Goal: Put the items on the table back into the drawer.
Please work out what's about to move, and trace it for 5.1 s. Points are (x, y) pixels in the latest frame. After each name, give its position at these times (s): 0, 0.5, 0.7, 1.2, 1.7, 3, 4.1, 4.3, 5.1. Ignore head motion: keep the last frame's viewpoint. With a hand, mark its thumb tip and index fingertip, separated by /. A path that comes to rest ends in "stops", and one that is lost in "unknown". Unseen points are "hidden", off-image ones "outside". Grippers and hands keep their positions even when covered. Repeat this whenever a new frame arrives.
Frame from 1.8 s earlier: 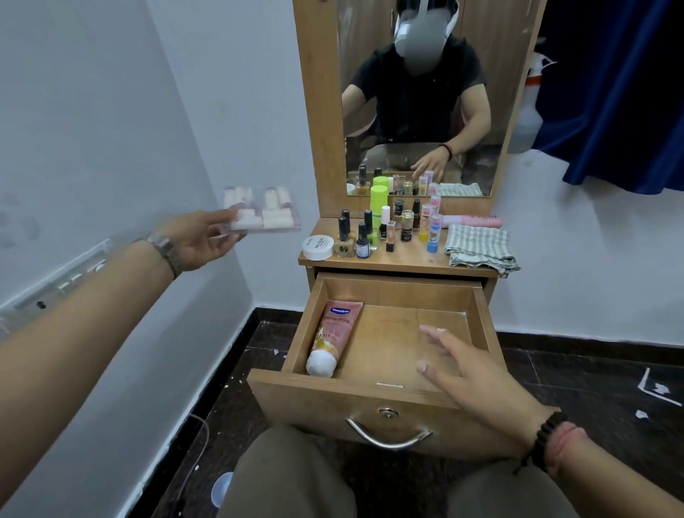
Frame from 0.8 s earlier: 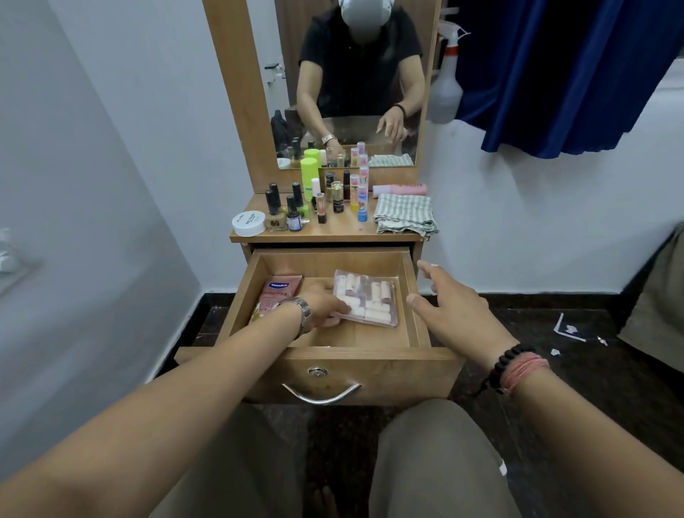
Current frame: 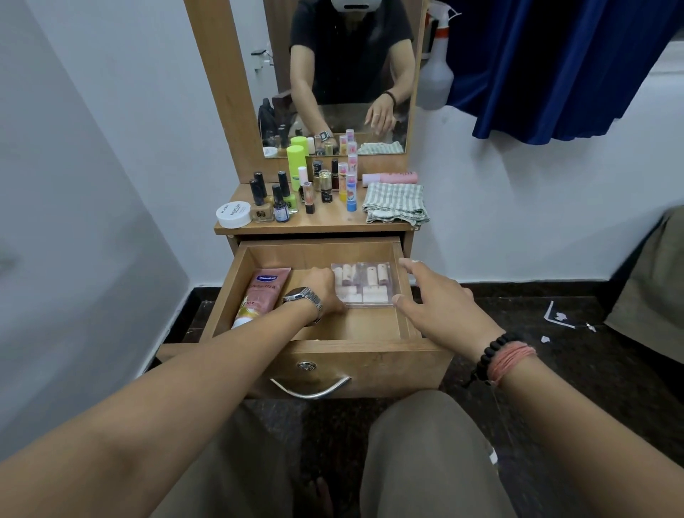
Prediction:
beige nail polish with black cap: (262, 207) (262, 207) (262, 207) (262, 207) (260, 206) (298, 274) (298, 267) stops
left hand: (349, 305)/(330, 291) (354, 303)/(329, 291) (353, 302)/(329, 292) (336, 265)/(331, 261) (247, 173)/(253, 170) (294, 253)/(296, 248) (295, 249)/(294, 243) (295, 239)/(292, 242) (261, 172)/(261, 170)
right hand: (397, 290)/(400, 254) (393, 301)/(391, 261) (388, 303)/(387, 265) (383, 309)/(383, 269) (374, 313)/(373, 273) (372, 316)/(368, 275) (372, 323)/(367, 284) stops

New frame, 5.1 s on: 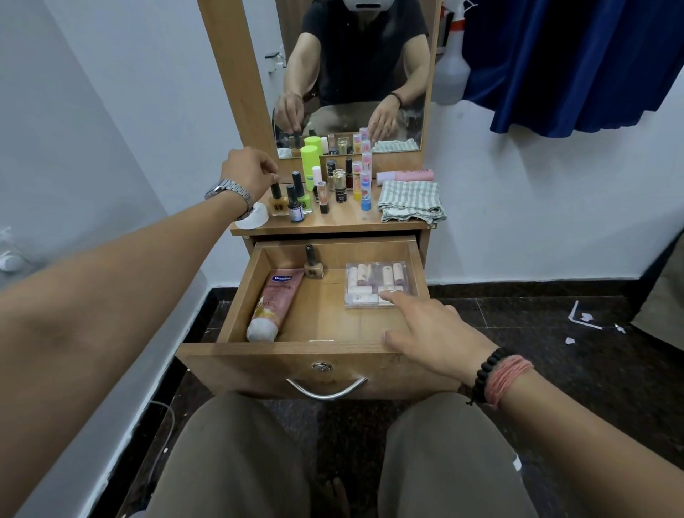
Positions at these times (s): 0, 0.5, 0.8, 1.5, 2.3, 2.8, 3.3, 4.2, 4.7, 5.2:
yellow nail polish with black cap: (278, 199) (285, 166) (327, 256) (336, 270) (336, 267) stops
green nail polish with black cap: (301, 194) (301, 194) (301, 194) (301, 194) (301, 194) (301, 194) (301, 194) (296, 154) (309, 263) (310, 279)
left hand: (276, 172)/(275, 170) (279, 134)/(278, 126) (325, 224)/(328, 220) (335, 244)/(339, 241) (335, 243)/(337, 247) (321, 285)/(320, 279) (306, 290)/(312, 293) (303, 290)/(307, 294) (294, 281)/(296, 288) (288, 283)/(295, 287)
right hand: (385, 326)/(381, 285) (383, 325)/(380, 284) (383, 326)/(378, 285) (381, 326)/(378, 285) (378, 330)/(374, 289) (381, 290)/(366, 266) (293, 170)/(285, 164) (298, 119)/(294, 118) (311, 240)/(305, 236) (312, 261)/(305, 259)

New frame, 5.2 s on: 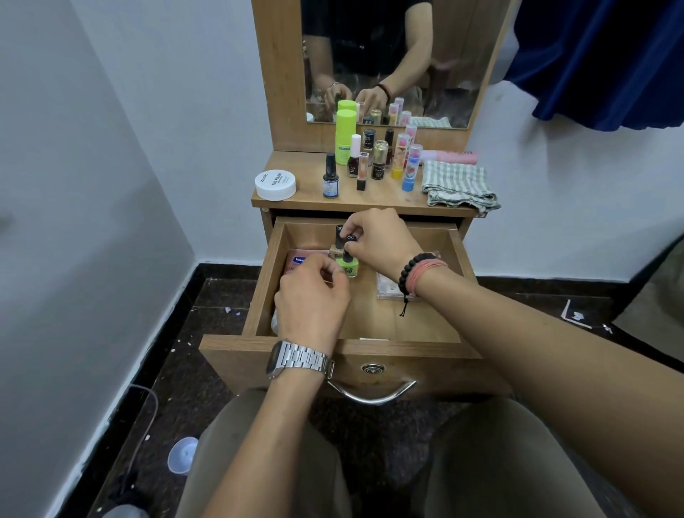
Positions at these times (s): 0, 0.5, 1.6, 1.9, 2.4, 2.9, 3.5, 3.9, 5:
dark blue nail polish with label: (330, 179) (330, 179) (330, 179) (330, 179) (330, 179) (334, 180) (372, 231) (364, 265) (340, 277)
left hand: (335, 267)/(342, 271) (315, 252)/(322, 256) (326, 257)/(333, 263) (336, 259)/(341, 267) (339, 213)/(340, 211) (330, 161)/(340, 150) (376, 212)/(369, 204) (367, 254)/(368, 247) (336, 259)/(341, 253)
right hand: (353, 242)/(343, 240) (341, 246)/(332, 244) (409, 270)/(405, 263) (468, 304)/(455, 292) (466, 302)/(444, 287) (451, 311)/(430, 302) (450, 314)/(430, 309) (452, 317)/(433, 313) (452, 323)/(430, 316)

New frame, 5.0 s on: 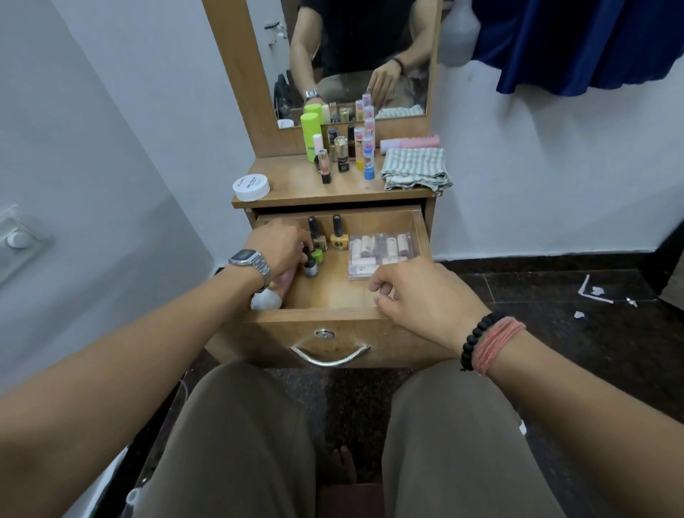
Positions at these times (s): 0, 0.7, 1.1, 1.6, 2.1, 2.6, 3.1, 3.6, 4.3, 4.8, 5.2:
lime green bottle: (311, 136) (311, 136) (311, 136) (310, 140) (280, 122) (323, 218) (337, 242) stops
left hand: (304, 248)/(310, 243) (294, 207)/(301, 206) (298, 119)/(310, 104) (305, 130)/(320, 121) (278, 124)/(283, 101) (317, 220)/(330, 198) (332, 243)/(342, 221) (331, 240)/(342, 219) (297, 186)/(297, 172) (280, 192)/(251, 169) (272, 192)/(247, 168)
right hand: (381, 291)/(368, 288) (377, 288)/(364, 279) (376, 289)/(363, 279) (366, 293)/(354, 279) (375, 296)/(362, 287) (387, 288)/(374, 283) (384, 290)/(368, 287) (384, 287)/(366, 291) (383, 291)/(364, 289) stops

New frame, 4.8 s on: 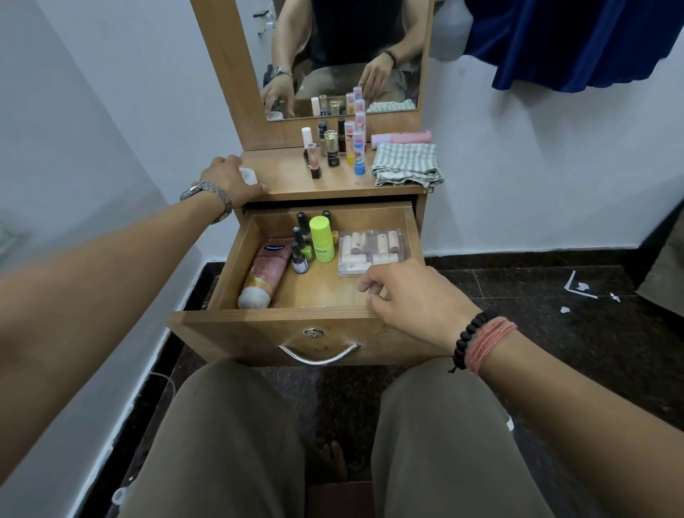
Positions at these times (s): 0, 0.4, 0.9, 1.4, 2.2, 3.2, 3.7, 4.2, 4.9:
round white jar: (246, 175) (243, 177) (311, 229) (356, 278) (395, 288) stops
blue and pink lip balm: (359, 155) (359, 155) (359, 155) (359, 155) (359, 155) (359, 155) (360, 159) (332, 230) (287, 266)
left hand: (269, 186)/(238, 162) (260, 187)/(234, 161) (319, 257)/(328, 194) (357, 297)/(370, 251) (393, 300)/(402, 257) (354, 167)/(359, 158) (357, 137)/(366, 137) (323, 218)/(330, 216) (280, 250)/(282, 250)
right hand: (374, 290)/(357, 286) (372, 294)/(357, 289) (365, 257)/(364, 234) (401, 220)/(400, 211) (397, 221)/(392, 216) (396, 216)/(389, 212) (395, 220)/(386, 213) (397, 220)/(388, 213) (391, 226)/(382, 221)

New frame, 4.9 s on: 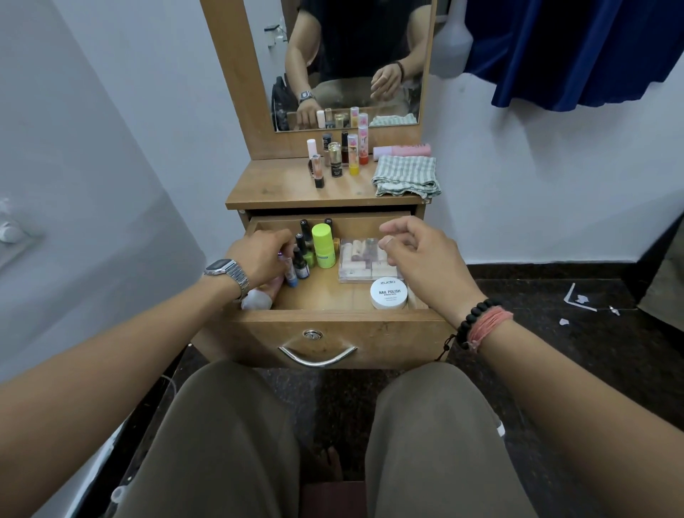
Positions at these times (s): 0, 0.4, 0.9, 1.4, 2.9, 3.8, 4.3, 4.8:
peach lipstick with black base: (317, 172) (317, 172) (317, 172) (317, 174) (286, 288) stops
dark nail polish with white cap: (312, 156) (312, 156) (312, 156) (312, 156) (312, 156) (312, 156) (312, 166) (332, 237)
left hand: (283, 256)/(284, 256) (287, 259)/(287, 255) (311, 172)/(319, 153) (320, 170)/(318, 165) (286, 281)/(281, 280) (302, 147)/(314, 126) (308, 153)/(311, 153) (338, 234)/(346, 214)
right hand: (387, 235)/(379, 230) (386, 239)/(379, 231) (385, 238)/(380, 228) (385, 238)/(379, 227) (371, 253)/(365, 243) (358, 276)/(347, 258) (378, 273)/(367, 255) (375, 275)/(369, 249)

